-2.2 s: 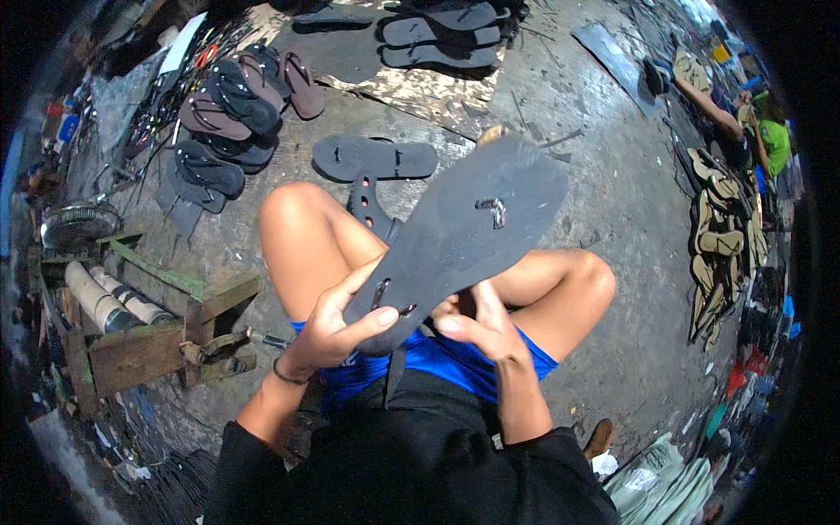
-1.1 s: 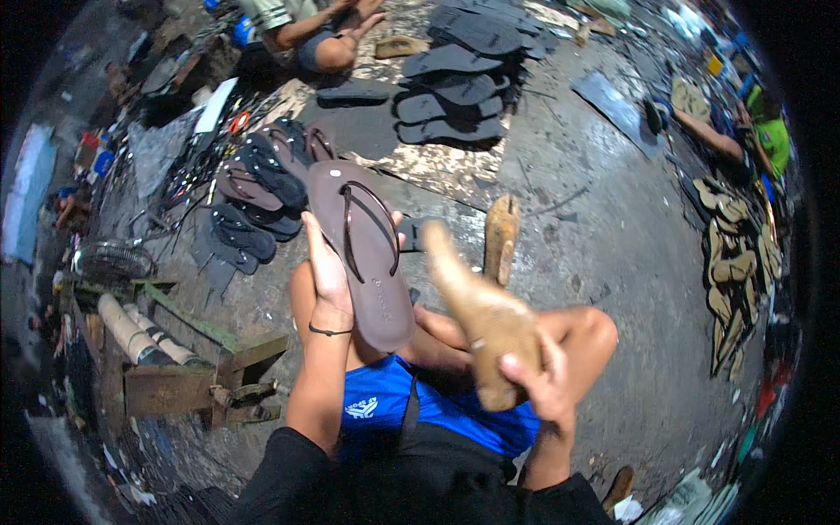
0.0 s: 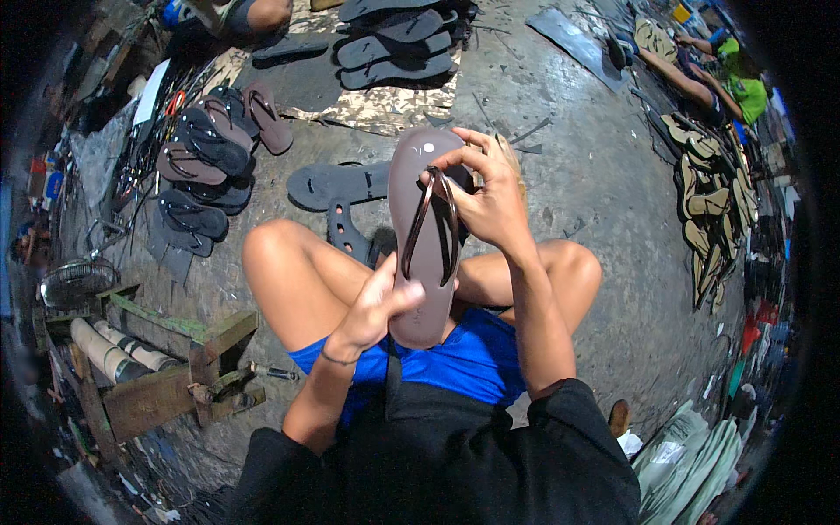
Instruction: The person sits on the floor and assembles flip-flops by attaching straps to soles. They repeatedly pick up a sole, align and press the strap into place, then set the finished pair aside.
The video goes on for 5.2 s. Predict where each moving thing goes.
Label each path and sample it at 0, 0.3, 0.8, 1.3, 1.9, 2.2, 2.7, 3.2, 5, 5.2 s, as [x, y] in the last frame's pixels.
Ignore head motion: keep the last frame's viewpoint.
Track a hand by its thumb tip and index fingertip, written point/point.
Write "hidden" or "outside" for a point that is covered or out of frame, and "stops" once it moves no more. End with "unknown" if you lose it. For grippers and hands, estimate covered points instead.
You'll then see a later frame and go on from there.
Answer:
brown flip-flop: [425, 236] [427, 225] [312, 105] [273, 98] stops
wooden shoe last: [462, 180] [462, 180] [462, 180] [462, 180] [462, 180] [462, 180] [462, 180] [462, 180] [387, 347] [357, 316]
black flip-flop: hidden hidden hidden hidden [412, 50] [417, 113] [393, 241] [378, 349] [343, 320] [341, 328]
brown flip-flop: [395, 72] [395, 72] [395, 72] [395, 72] [394, 83] [386, 166] [390, 160] stops
brown square-toed flip-flop: [391, 50] [391, 50] [391, 50] [391, 50] [383, 59] [379, 133] [393, 132] stops
left hand: [418, 289]/[435, 245] [430, 309]/[428, 267] [335, 139]/[329, 122] [321, 105]/[307, 97] [350, 69]/[339, 73] [344, 141]/[331, 122] [384, 272]/[400, 237] [374, 389]/[375, 346] [301, 316]/[356, 286] [303, 322]/[355, 291]
right hand: [431, 182]/[442, 166] [441, 174]/[453, 138] [460, 207]/[465, 194] [438, 125]/[451, 121] [435, 43]/[455, 46] [444, 135]/[467, 132] [435, 318]/[469, 231] [414, 367]/[400, 343] [420, 403]/[432, 350] [391, 375]/[403, 326]

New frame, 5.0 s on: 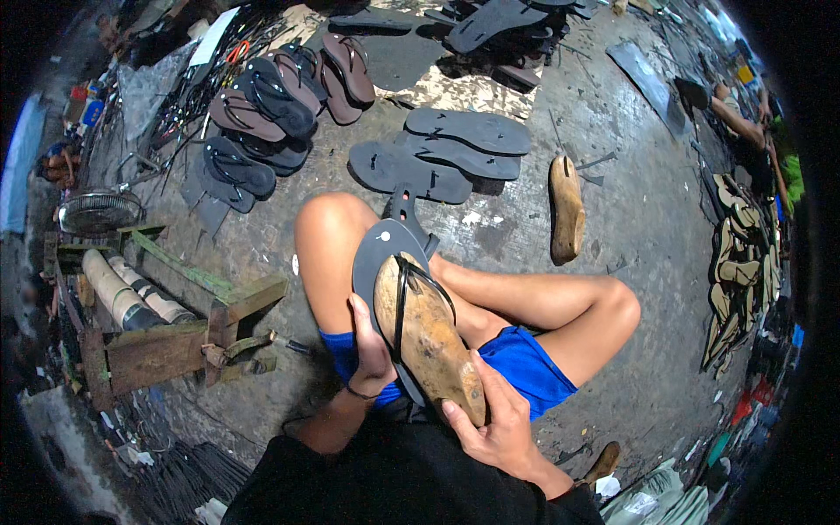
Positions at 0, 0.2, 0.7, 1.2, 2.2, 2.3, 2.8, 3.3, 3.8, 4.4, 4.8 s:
wooden shoe last: [429, 341] [404, 303] [426, 229] [431, 242] [520, 331] [525, 345] [533, 380] [580, 342] [544, 309] [498, 270] [543, 193]
black flip-flop: [387, 304] [381, 310] [417, 247] [433, 251] [515, 300] [512, 320] [509, 358] [570, 292] [458, 275] [457, 222] [424, 194]
left hand: [345, 292]/[406, 272] [343, 298]/[402, 276] [429, 284]/[414, 227] [435, 259]/[420, 226] [492, 368]/[460, 284] [461, 317]/[448, 277] [453, 398]/[455, 413] [454, 379]/[471, 319] [409, 332]/[417, 295] [410, 191]/[463, 187] [415, 208]/[439, 197]
right hand: [452, 405]/[478, 354] [428, 370]/[454, 324] [433, 303]/[474, 257] [424, 346]/[470, 272] [527, 403]/[494, 297] [545, 380]/[506, 307] [556, 413]/[528, 357] [536, 394]/[530, 282] [426, 331]/[440, 285] [487, 314]/[501, 271] [531, 217]/[556, 203]

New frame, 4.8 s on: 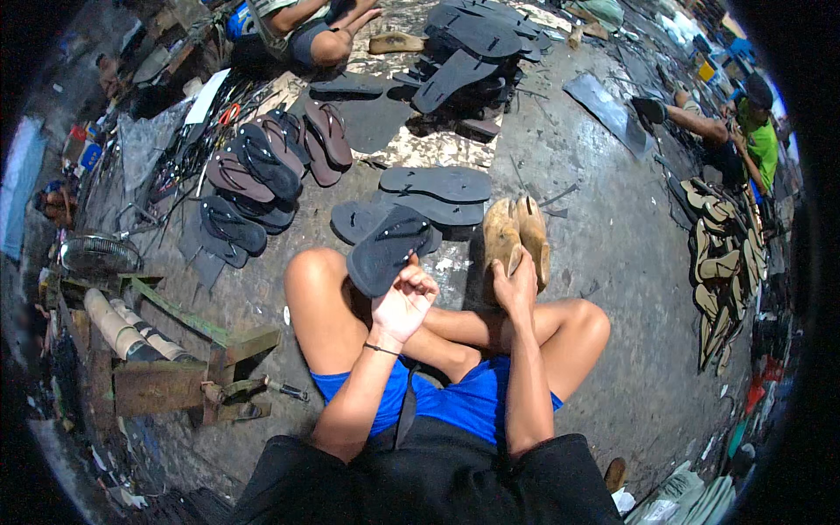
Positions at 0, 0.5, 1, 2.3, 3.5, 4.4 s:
black flip-flop: [390, 249] [447, 304] [418, 358] [305, 137] [322, 149] [322, 149]
brown flip-flop: [440, 210] [440, 210] [440, 210] [422, 216] [427, 287] [399, 334]
left hand: [390, 265]/[411, 253] [437, 322]/[470, 328] [406, 381]/[418, 339] [301, 156]/[263, 146] [400, 306]/[418, 274] [381, 360]/[353, 313]
right hand: [498, 263]/[522, 247] [478, 259]/[479, 236] [449, 377]/[441, 352] [470, 218]/[479, 222] [493, 221]/[504, 178] [435, 354]/[424, 292]

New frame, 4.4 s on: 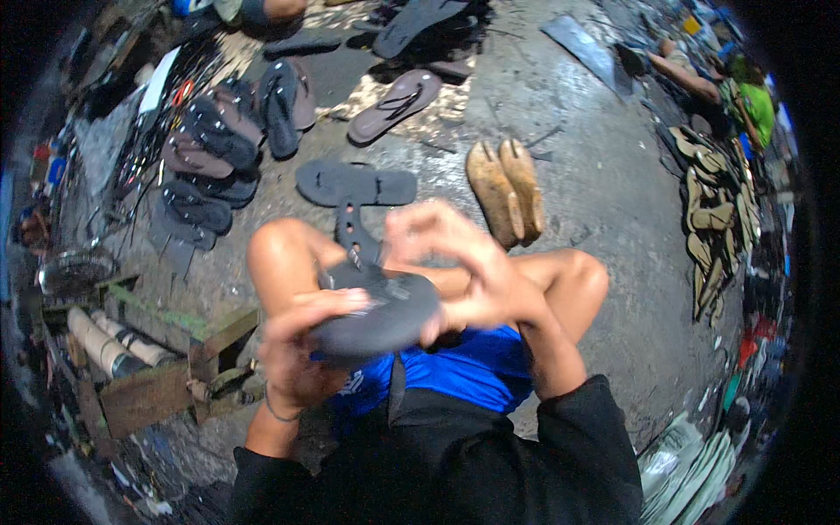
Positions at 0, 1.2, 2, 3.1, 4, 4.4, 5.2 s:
wooden shoe last: [522, 188] [392, 316] [367, 232] [376, 343] [402, 313] [415, 298] [497, 388]
brown flip-flop: [374, 312] [342, 258] [363, 218] [408, 309] [410, 278] [411, 263] [467, 355]
left hand: [358, 343]/[317, 295] [309, 281]/[371, 244] [353, 267]/[359, 220] unknown
right hand: [419, 329]/[399, 260] [421, 385]/[441, 325] [386, 310]/[409, 260] [436, 360]/[401, 351] [461, 419]/[441, 328] [435, 402]/[427, 308] [539, 416]/[496, 356]

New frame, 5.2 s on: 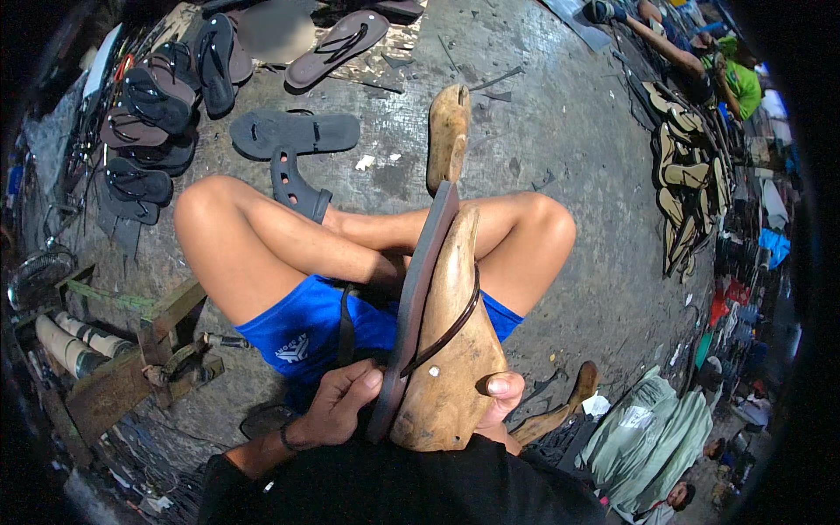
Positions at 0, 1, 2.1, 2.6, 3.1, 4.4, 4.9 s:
wooden shoe last: [450, 348] [383, 259] [391, 130] stops
brown flip-flop: [413, 312] [338, 224] [356, 224] [195, 45] [170, 54] stops
brown square-toed flip-flop: [336, 49] [336, 49] [336, 49] [336, 49] [318, 55] [315, 280] [297, 208]
left hand: [375, 373]/[385, 395] [316, 318]/[301, 253] [318, 167]/[388, 156] [197, 60]/[191, 63] [289, 90]/[271, 78] [318, 311]/[289, 272] [301, 239]/[266, 206]
right hand: [498, 383]/[445, 313] [347, 317]/[388, 220] [379, 151]/[379, 125] [402, 131]/[410, 111] [372, 145]/[382, 128] [358, 304]/[389, 223] [307, 242]/[316, 224]

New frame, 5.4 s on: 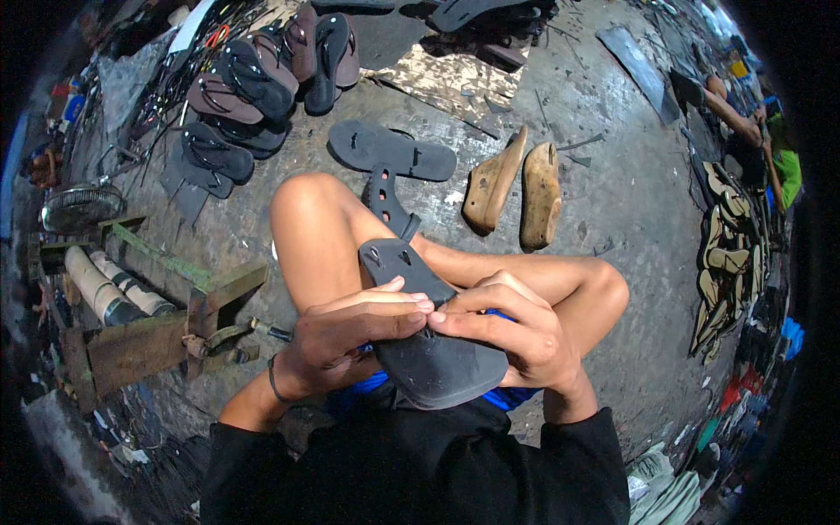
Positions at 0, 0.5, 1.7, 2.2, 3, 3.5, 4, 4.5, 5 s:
wooden shoe last: [493, 182] [493, 182] [515, 200] [506, 174] [506, 174] [506, 174] [509, 175] [460, 222] [399, 262]
brown square-toed flip-flop: [427, 328] [419, 326] [388, 263] [398, 214] [542, 265] [446, 255] [404, 218] [376, 196] [355, 208]
left hand: [409, 362]/[420, 324] [396, 356]/[404, 327] [378, 258]/[407, 218] [429, 216]/[429, 201] [521, 277]/[535, 208] [446, 254]/[461, 238] [378, 191]/[435, 178] [359, 181]/[408, 169] [332, 219]/[389, 185]
right hand: [462, 356]/[440, 319] [454, 361]/[439, 325] [537, 231]/[523, 213] [479, 223]/[492, 199] [499, 276]/[506, 260] [469, 213]/[468, 197] [496, 198]/[526, 177] [528, 282]/[482, 237] [428, 330]/[452, 264]

